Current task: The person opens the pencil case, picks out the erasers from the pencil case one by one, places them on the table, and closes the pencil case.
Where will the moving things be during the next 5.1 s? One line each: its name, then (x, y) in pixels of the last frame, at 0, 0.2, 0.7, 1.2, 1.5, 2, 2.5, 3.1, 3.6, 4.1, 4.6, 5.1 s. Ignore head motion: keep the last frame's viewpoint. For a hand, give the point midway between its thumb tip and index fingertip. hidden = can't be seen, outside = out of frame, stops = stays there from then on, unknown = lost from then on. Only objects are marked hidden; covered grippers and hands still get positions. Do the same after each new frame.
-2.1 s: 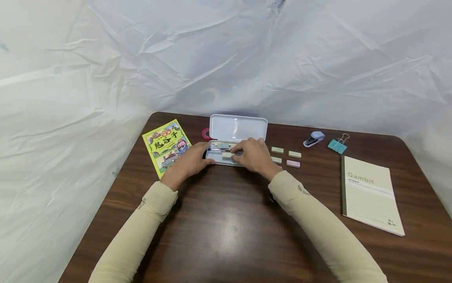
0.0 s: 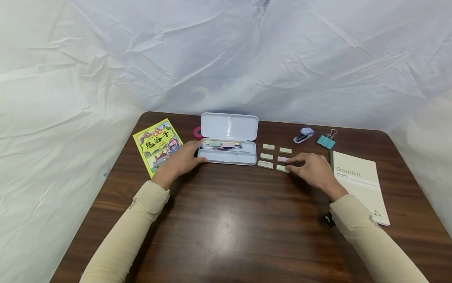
pink eraser: (227, 145) (227, 145) (227, 145) (227, 145) (227, 145) (227, 145) (227, 145) (228, 144) (243, 144) (261, 159) (262, 170) (262, 172)
right hand: (289, 165) (281, 160) (243, 146) (229, 143) (229, 146) (228, 146) (229, 146) (230, 144) (241, 145) (264, 159) (266, 171) (265, 175)

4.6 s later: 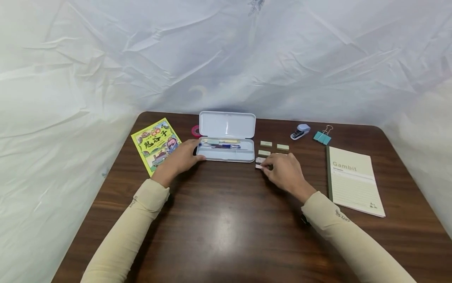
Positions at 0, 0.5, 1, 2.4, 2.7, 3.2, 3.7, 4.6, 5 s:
teal eraser: (213, 141) (213, 141) (213, 141) (214, 140) (214, 141) (213, 141) (214, 142) (259, 152) (277, 163)
right hand: (264, 168) (263, 172) (261, 168) (214, 142) (214, 142) (215, 142) (215, 142) (256, 151) (281, 164)

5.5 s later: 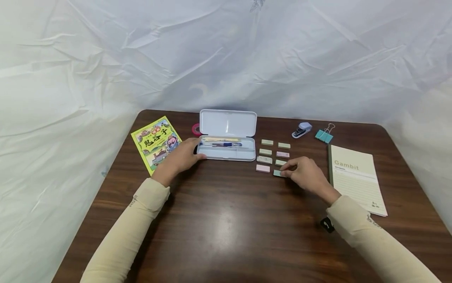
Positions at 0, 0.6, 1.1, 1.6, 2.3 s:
left hand: (204, 146) (205, 146) (205, 146) (205, 146) (205, 137)
right hand: (283, 173) (284, 172) (283, 171) (271, 154) (260, 127)

